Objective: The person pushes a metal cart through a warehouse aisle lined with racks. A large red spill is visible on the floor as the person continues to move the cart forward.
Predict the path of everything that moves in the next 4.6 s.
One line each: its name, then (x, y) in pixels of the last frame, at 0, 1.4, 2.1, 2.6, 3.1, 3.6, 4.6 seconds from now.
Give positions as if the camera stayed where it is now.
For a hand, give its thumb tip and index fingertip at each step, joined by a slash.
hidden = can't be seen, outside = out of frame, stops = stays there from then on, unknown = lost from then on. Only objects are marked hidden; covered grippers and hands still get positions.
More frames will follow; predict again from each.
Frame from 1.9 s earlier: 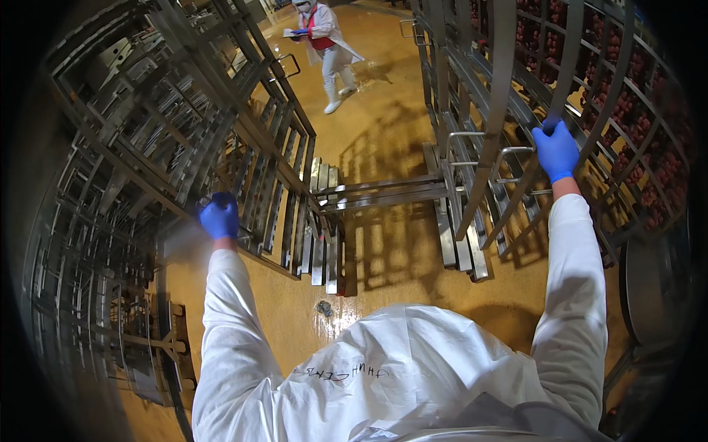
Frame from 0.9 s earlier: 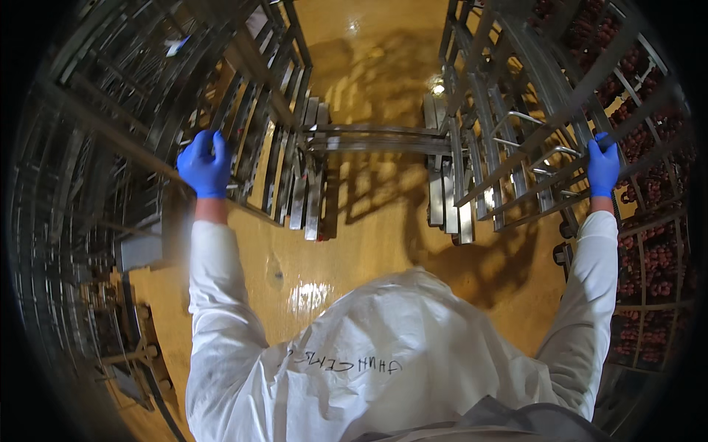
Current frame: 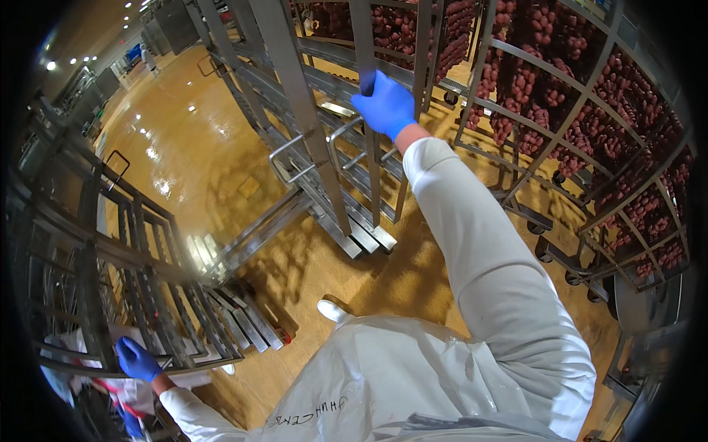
nested steel rack carts: (263, 230) (224, 187) (223, 187) (223, 195) (225, 196) (224, 190) (215, 183)
left hand: (123, 337)/(122, 337) (107, 317)/(110, 321) (109, 300)/(111, 306) (123, 311)/(125, 319) (137, 278)/(141, 285) (120, 299)/(122, 305) (121, 287)/(123, 295)
right hand: (358, 98)/(369, 88) (283, 69)/(293, 63) (282, 65)/(291, 58) (281, 76)/(287, 68) (320, 52)/(327, 45) (290, 57)/(297, 52) (276, 73)/(285, 68)

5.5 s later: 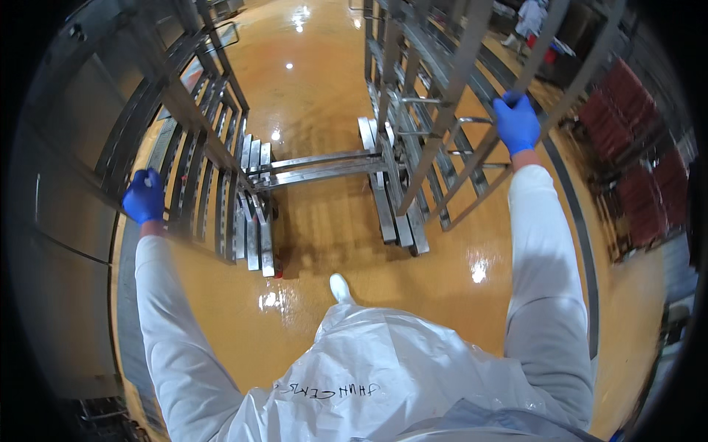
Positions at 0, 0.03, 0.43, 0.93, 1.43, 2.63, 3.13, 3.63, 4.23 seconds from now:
nested steel rack carts: (319, 169) (315, 171) (313, 172) (322, 168) (309, 180) (315, 172) (300, 174) (311, 177) (284, 185)
left hand: (148, 177)/(146, 185) (151, 174)/(149, 182) (165, 173)/(162, 184) (146, 178)/(143, 182) (144, 165)/(142, 169) (142, 176)/(140, 182) (157, 176)/(156, 184) (150, 176)/(147, 185) (161, 174)/(159, 179)
right hand: (497, 100)/(507, 97) (499, 101)/(509, 98) (502, 111)/(511, 108) (488, 100)/(499, 99) (514, 89)/(521, 88) (496, 98)/(505, 95) (505, 113)/(515, 109) (503, 98)/(514, 96) (524, 113)/(532, 109)

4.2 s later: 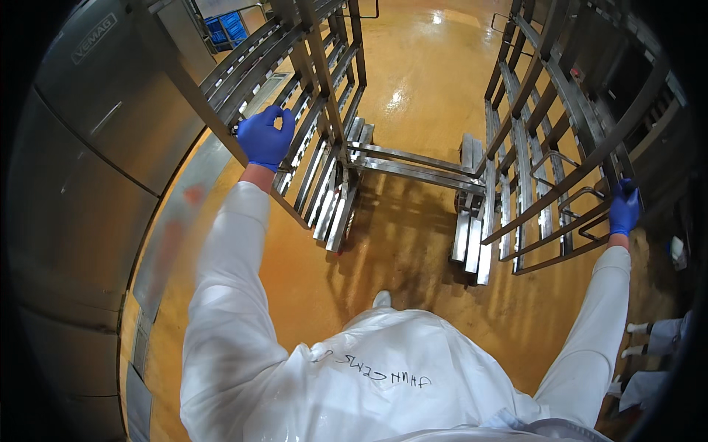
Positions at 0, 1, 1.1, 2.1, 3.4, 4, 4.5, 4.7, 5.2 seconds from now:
nested steel rack carts: (415, 168) (453, 163) (450, 167) (453, 169) (456, 165) (429, 154) (437, 157) (442, 156) (405, 150)
left hand: (287, 111)/(283, 117) (252, 102)/(247, 105) (253, 100)/(248, 103) (249, 108)/(241, 113) (243, 103)/(234, 107) (267, 110)/(261, 114) (249, 115)/(244, 115) (253, 115)/(249, 118) (265, 115)/(264, 117)
right hand: (619, 182)/(625, 180) (609, 162)/(614, 161) (611, 160)/(616, 159) (605, 156)/(612, 161) (604, 152)/(609, 155) (613, 169)/(620, 171) (606, 167)/(614, 168) (601, 166)/(608, 167) (613, 184)/(618, 184)

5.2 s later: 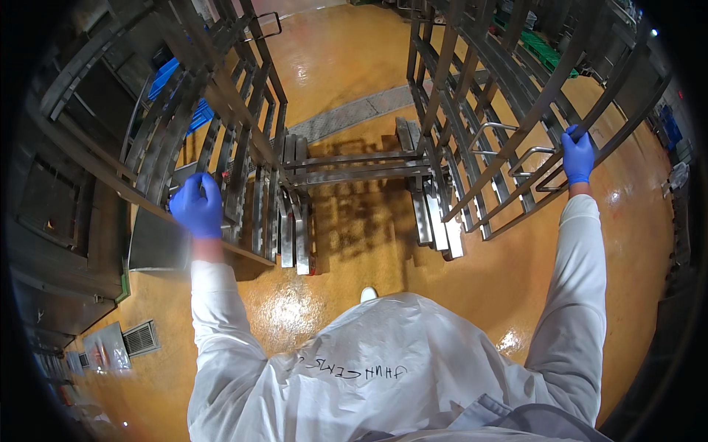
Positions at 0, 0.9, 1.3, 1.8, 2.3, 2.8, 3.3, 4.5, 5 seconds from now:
nested steel rack carts: (356, 169) (390, 169) (362, 167) (388, 168) (402, 169) (365, 177) (394, 161) (362, 188) (372, 178)
left hand: (205, 175)/(205, 177) (190, 159)/(187, 164) (200, 172)/(199, 174) (183, 172)/(180, 172) (183, 173)/(181, 175) (201, 167)/(196, 170) (176, 177)/(173, 183) (182, 157)/(169, 159) (168, 137)/(155, 138)
right hand: (566, 132)/(571, 131) (566, 114)/(571, 112) (580, 127)/(585, 126) (566, 123)/(571, 121) (565, 123)/(570, 119) (577, 122)/(583, 123) (573, 125)/(577, 123) unknown

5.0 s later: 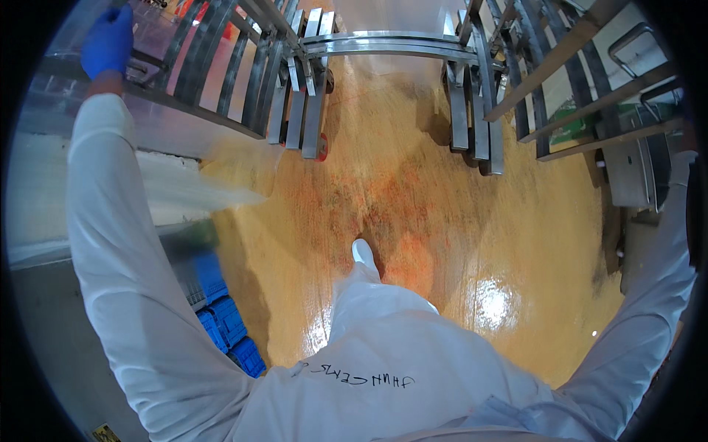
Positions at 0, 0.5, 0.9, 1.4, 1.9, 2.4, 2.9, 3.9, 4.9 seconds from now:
nested steel rack carts: (387, 46) (365, 46) (376, 28) outside outside outside outside outside outside
left hand: (122, 13)/(114, 21) (148, 7)/(142, 15) (149, 20)/(145, 30) (146, 36)/(144, 47) (151, 51)/(141, 56) (112, 110)/(110, 96) (104, 99)/(99, 101) (130, 40)/(126, 44) (104, 63)/(104, 70)

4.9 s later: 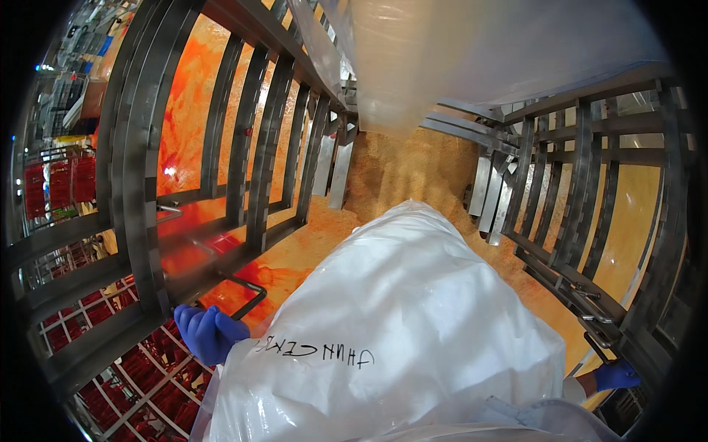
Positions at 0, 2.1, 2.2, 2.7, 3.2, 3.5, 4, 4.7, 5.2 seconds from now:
nested steel rack carts: (437, 122) (468, 196) (479, 217) (442, 237) (445, 227) (447, 228) (463, 253) (481, 318) (504, 350)
left hand: (213, 309)/(215, 310) (521, 270)/(544, 221) (583, 252)/(584, 210) (562, 270)/(558, 254) (562, 269)/(561, 255) (571, 253)/(566, 235) (560, 239)/(549, 219) (580, 274)/(569, 248) (549, 285)/(550, 269)
right hand: (639, 359)/(645, 360) (635, 320)/(632, 301) (636, 313)/(633, 295) (628, 307)/(628, 291) (625, 306)/(629, 291) (620, 318)/(626, 301) (583, 360)/(606, 353) (623, 357)/(634, 373) (614, 368)/(628, 389)

